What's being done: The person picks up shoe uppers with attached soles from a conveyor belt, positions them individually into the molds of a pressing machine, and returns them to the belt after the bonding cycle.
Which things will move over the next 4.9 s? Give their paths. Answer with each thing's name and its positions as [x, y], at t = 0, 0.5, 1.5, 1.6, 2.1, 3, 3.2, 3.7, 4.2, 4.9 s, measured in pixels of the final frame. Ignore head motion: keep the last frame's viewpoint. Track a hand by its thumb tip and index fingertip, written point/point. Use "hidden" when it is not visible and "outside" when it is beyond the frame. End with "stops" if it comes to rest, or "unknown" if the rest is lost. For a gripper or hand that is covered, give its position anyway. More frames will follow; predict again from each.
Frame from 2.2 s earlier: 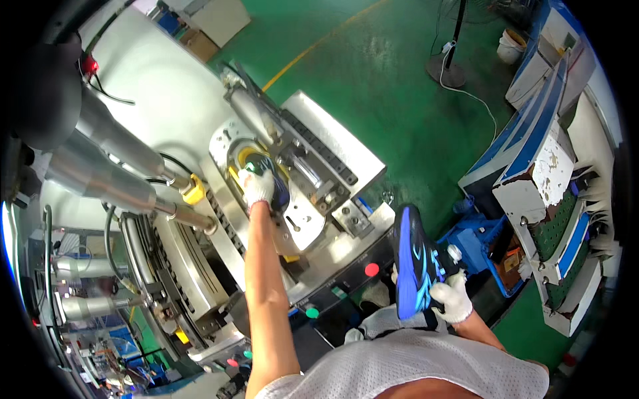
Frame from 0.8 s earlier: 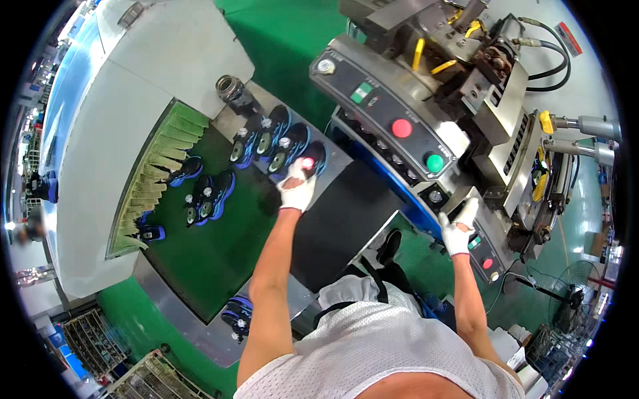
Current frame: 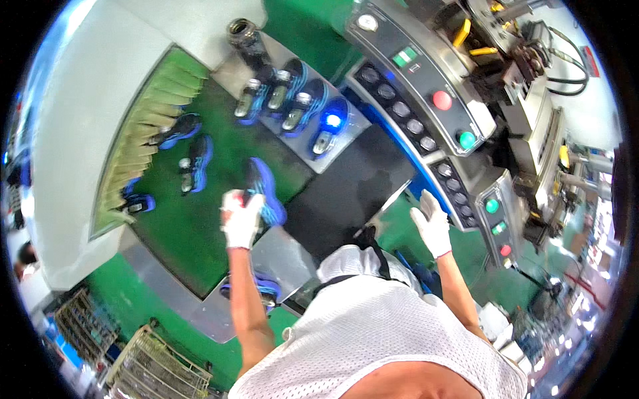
black and blue sneaker: [262, 194] [448, 187] [541, 214] [538, 206] [537, 185] [478, 25] [458, 34] [459, 35] [467, 31] [486, 24]
black and blue sneaker: hidden hidden hidden hidden [510, 38] [484, 79] [473, 128] [475, 159] [423, 249] [211, 249]
left hand: [260, 198]/[243, 192] [419, 196]/[413, 146] [417, 86]/[398, 54] [417, 84]/[403, 52] [475, 39]/[483, 22] [374, 112]/[356, 84] [364, 190]/[340, 167] [370, 204]/[343, 191] [343, 264]/[321, 262] [241, 255]/[226, 255]
right hand: [412, 212]/[426, 192] [480, 213]/[436, 191] [557, 242]/[537, 203] [555, 234]/[536, 194] [548, 210]/[530, 176] [495, 21]/[494, 20] [466, 21]/[464, 28] [463, 27]/[466, 32] [469, 12]/[480, 6] [321, 125]/[342, 120]

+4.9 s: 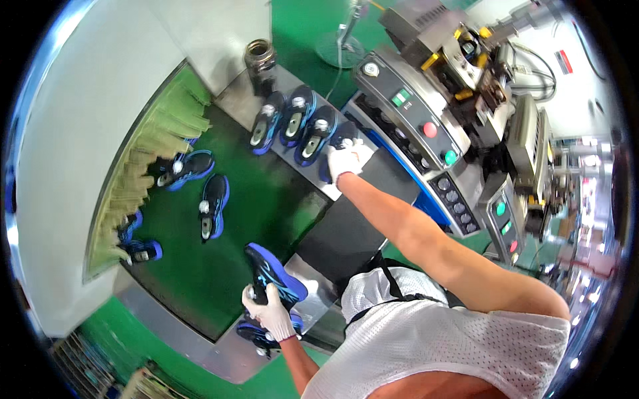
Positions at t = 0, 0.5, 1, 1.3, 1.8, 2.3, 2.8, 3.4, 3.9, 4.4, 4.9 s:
black and blue sneaker: [340, 147] [452, 234] [492, 369] [466, 384] [528, 363] hidden hidden hidden hidden hidden hidden
black and blue sneaker: [566, 156] [566, 156] [566, 156] [566, 156] [566, 156] [566, 156] [566, 156] [566, 156] [566, 156] [519, 156] [544, 186]
black and blue sneaker: [274, 276] [419, 226] [515, 363] [515, 378] [534, 352] hidden hidden hidden hidden hidden hidden
black and blue sneaker: [143, 251] [143, 251] [143, 251] [143, 251] [143, 251] [143, 251] [140, 276] [215, 291] [446, 249] [510, 276] [533, 206]
left hand: [267, 284]/[249, 287] [350, 215]/[329, 197] [490, 328]/[499, 313] [488, 351]/[498, 341] [459, 308]/[459, 298] [292, 322]/[287, 317] [151, 274]/[131, 280] [199, 293]/[197, 294] [491, 247]/[517, 219] [515, 159]/[511, 136] [520, 176]/[522, 153]
right hand: [326, 150]/[344, 144] [427, 238]/[423, 214] [478, 366]/[475, 366] [465, 378]/[456, 390] [521, 352]/[533, 335] outside/[434, 391] [383, 333]/[375, 301] [332, 291]/[331, 266] [466, 266]/[466, 236] [506, 290]/[511, 277] [544, 217]/[539, 211]

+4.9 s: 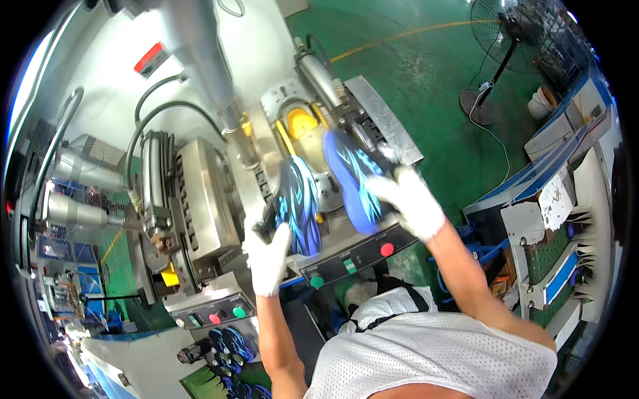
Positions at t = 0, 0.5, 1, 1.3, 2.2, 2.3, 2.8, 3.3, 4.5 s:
black and blue sneaker: [297, 206] [324, 387] [259, 357] [249, 345] stops
black and blue sneaker: [357, 180] [309, 120] hidden hidden hidden hidden [289, 131] stops
black and blue sneaker: [264, 398] [264, 398] [264, 398] [264, 398] [290, 378] [278, 356] [277, 286] [264, 306] [252, 284]
left hand: [285, 229]/[262, 207] [330, 392]/[317, 397] [267, 355]/[253, 356] [257, 351]/[248, 346] [244, 389]/[237, 371] [242, 376]/[220, 362] [263, 335]/[250, 325] [215, 335]/[203, 326] [160, 250]/[143, 245]
right hand: [371, 184]/[371, 168] [309, 126]/[321, 114] [334, 272]/[314, 246] [370, 282]/[356, 257] [280, 373]/[279, 374] [288, 366]/[282, 360] [288, 306]/[257, 289] [275, 327]/[252, 311] [260, 304]/[259, 282]

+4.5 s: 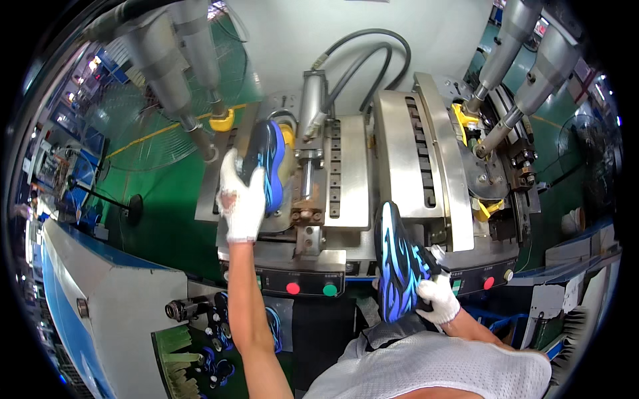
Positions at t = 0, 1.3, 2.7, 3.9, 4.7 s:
black and blue sneaker: [272, 327] [272, 327] outside hidden hidden
black and blue sneaker: [263, 168] [307, 395] outside hidden hidden
black and blue sneaker: [402, 262] [260, 184] hidden hidden hidden
black and blue sneaker: [223, 372] [223, 372] [223, 372] [223, 372] [192, 390]
left hand: [258, 170]/[231, 151] [319, 391]/[304, 395] outside outside/[172, 394] outside
right hand: [415, 287]/[402, 263] [323, 288]/[307, 261] outside outside/[332, 390] [232, 386]/[239, 371]

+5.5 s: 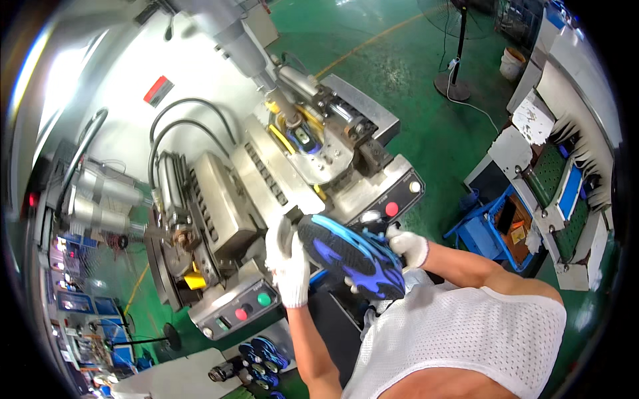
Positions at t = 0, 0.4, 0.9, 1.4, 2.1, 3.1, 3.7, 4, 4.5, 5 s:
black and blue sneaker: [303, 135] [298, 142] [298, 185] [347, 341] [283, 345] stops
black and blue sneaker: [351, 255] [422, 152] [324, 125] [305, 111] hidden hidden hidden hidden hidden [282, 118]
black and blue sneaker: outside outside outside outside outside [293, 343] [273, 278] [274, 252] [280, 269] [280, 259]
left hand: [300, 234]/[277, 217] [304, 140]/[285, 142] [290, 209]/[276, 198] [349, 347]/[338, 354] [273, 362]/[262, 364] [292, 352]/[270, 352] [330, 282]/[314, 282] [331, 296]/[317, 292] [317, 317]/[305, 312] [213, 287]/[202, 279]
right hand: [385, 248]/[350, 241] [439, 201]/[422, 180] [334, 136]/[339, 136] [302, 122]/[311, 116] [359, 245]/[338, 218] [322, 346]/[319, 339] [293, 245]/[284, 250] [308, 239]/[292, 208] [338, 267]/[310, 250] [297, 272]/[293, 261]

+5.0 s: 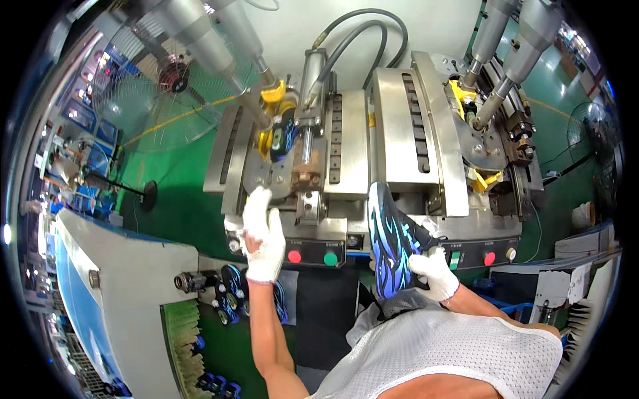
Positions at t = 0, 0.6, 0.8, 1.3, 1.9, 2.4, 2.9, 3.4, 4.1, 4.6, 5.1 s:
black and blue sneaker: [284, 134] [273, 130] [244, 147] [298, 338] [310, 392] [298, 388] stops
black and blue sneaker: [397, 240] [408, 229] [372, 203] [303, 109] [274, 144] [274, 144] hidden hidden hidden hidden hidden
black and blue sneaker: outside outside outside outside outside outside outside [318, 357] [559, 330] [563, 330] hidden
black and blue sneaker: outside outside outside outside outside outside outside [344, 368] [539, 375] [547, 370] hidden
left hand: [274, 211]/[267, 193] [272, 128]/[255, 112] [241, 158]/[214, 141] [307, 347]/[287, 345] [319, 391]/outside outside outside [329, 375]/[309, 370] [542, 331]/[552, 316] [484, 331]/[485, 318] outside
right hand: [404, 265]/[397, 246] [421, 258]/[411, 227] [384, 229]/[378, 212] [292, 127]/[297, 121] [272, 191]/[270, 154] [310, 349]/[285, 338] outside/[307, 390] [349, 376]/[359, 349] [535, 371]/[537, 376] [521, 314]/[526, 302] [383, 322]/[384, 303]

